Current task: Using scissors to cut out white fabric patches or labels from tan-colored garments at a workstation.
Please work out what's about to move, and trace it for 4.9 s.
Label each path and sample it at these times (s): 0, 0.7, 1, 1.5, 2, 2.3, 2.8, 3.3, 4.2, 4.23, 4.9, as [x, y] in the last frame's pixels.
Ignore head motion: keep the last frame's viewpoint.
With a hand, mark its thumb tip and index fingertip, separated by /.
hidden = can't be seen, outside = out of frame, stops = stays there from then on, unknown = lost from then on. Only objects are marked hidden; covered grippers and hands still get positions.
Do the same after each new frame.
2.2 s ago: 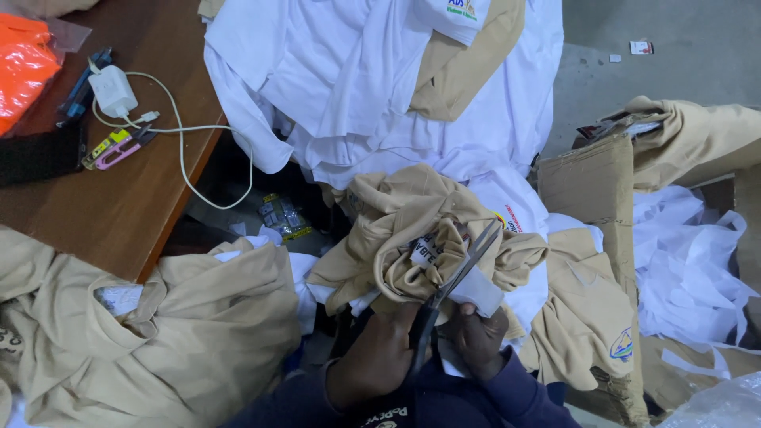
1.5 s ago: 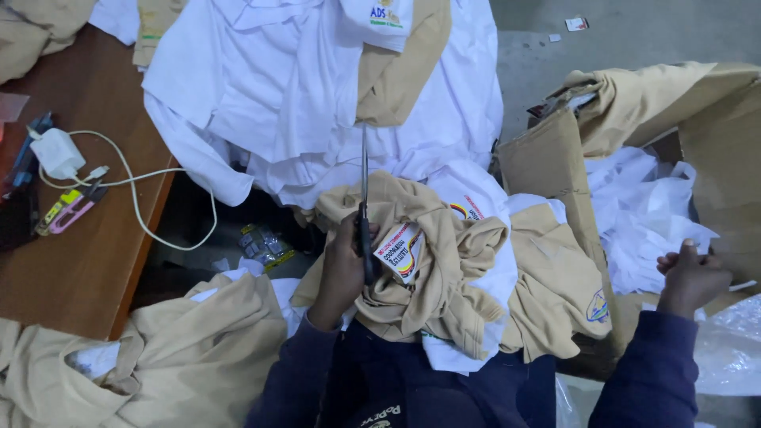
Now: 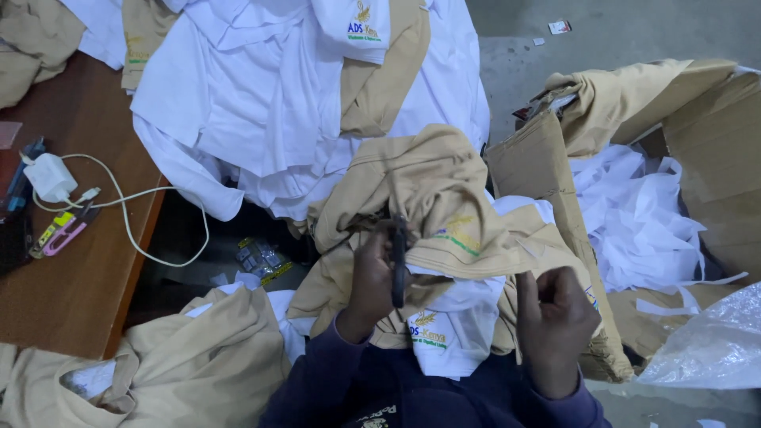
black-handled scissors: [398, 228] [484, 309] [416, 242] [438, 258] [401, 221] [399, 206] [430, 275] [423, 228] [419, 318] stops
tan polo shirt: [422, 214] [413, 238] [424, 230] [411, 220] [407, 212] [405, 214] [397, 227] [397, 224] [398, 227] stops
white embroidery backing sheet: hidden [508, 311] [464, 307] [486, 292] [467, 278] [452, 287] [467, 238] [474, 231] [477, 216] [478, 215] [463, 232]
left hand: [410, 272]/[411, 230] [466, 356]/[482, 320] [437, 303]/[432, 271] [458, 302]/[445, 266] [432, 271]/[428, 239] [416, 247]/[407, 230] [455, 319]/[441, 279] [445, 262]/[441, 240] [417, 365]/[420, 338] [417, 362]/[417, 342] [412, 369]/[414, 345]
right hand: [519, 280]/[529, 293] [445, 286]/[438, 261] [475, 330]/[457, 300] [520, 265]/[510, 285] [529, 271]/[518, 252] [505, 289]/[485, 281] [467, 261]/[446, 266] [474, 245]/[468, 263] [474, 232]/[474, 210] [475, 233]/[476, 211] [461, 254]/[461, 264]

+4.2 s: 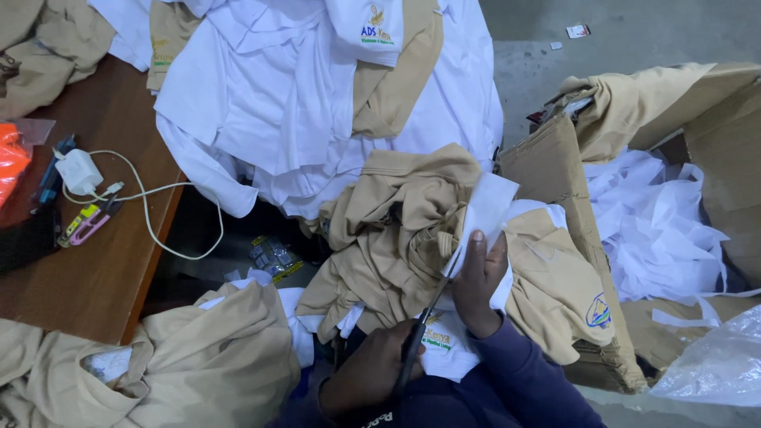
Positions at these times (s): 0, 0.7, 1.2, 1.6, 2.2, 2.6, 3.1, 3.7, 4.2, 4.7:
black-handled scissors: [423, 317] [424, 316] [421, 310] [409, 299] [384, 330] [397, 347] [410, 334] [397, 339] [395, 328] [389, 345]
white embroidery backing sheet: [485, 216] [470, 234] [464, 252] [454, 255] [452, 304] [471, 301] [469, 303] [435, 330] [441, 331] [479, 337]
left hand: [420, 361]/[422, 341] [416, 368]/[419, 344] [422, 357]/[421, 329] [414, 341]/[417, 330] [353, 347]/[355, 310] [363, 383]/[382, 337] [383, 373]/[394, 326] [385, 385]/[393, 349] [383, 372]/[378, 346] [338, 377]/[361, 342]
right hand: [482, 234]/[484, 212] [467, 255]/[468, 265] [457, 281]/[457, 277] [455, 286]/[452, 292] [455, 299]/[456, 297] [487, 298]/[480, 277] [475, 311]/[469, 291] [431, 347]/[426, 329] [448, 332]/[450, 310] [480, 304]/[469, 317]

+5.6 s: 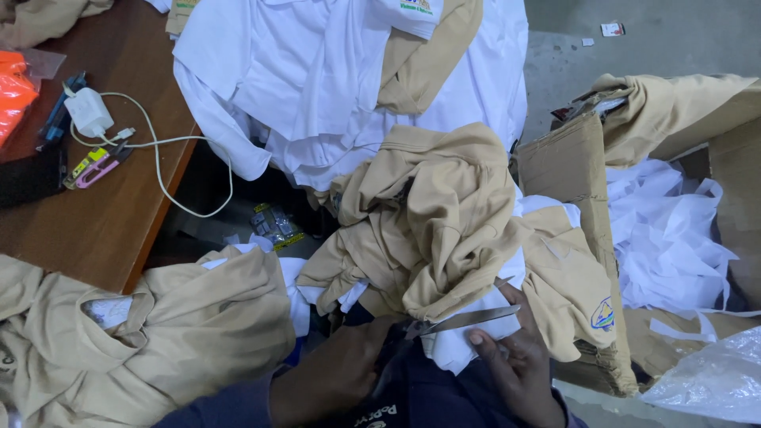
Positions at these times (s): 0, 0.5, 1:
black-handled scissors: [422, 328] [420, 320] [402, 230]
white embroidery backing sheet: [473, 329] [454, 340] [692, 253]
left hand: [410, 363]/[418, 326] [401, 353]/[408, 318] [413, 272]/[402, 227]
right hand: [476, 333]/[474, 311] [458, 341]/[454, 337] [682, 249]/[696, 277]

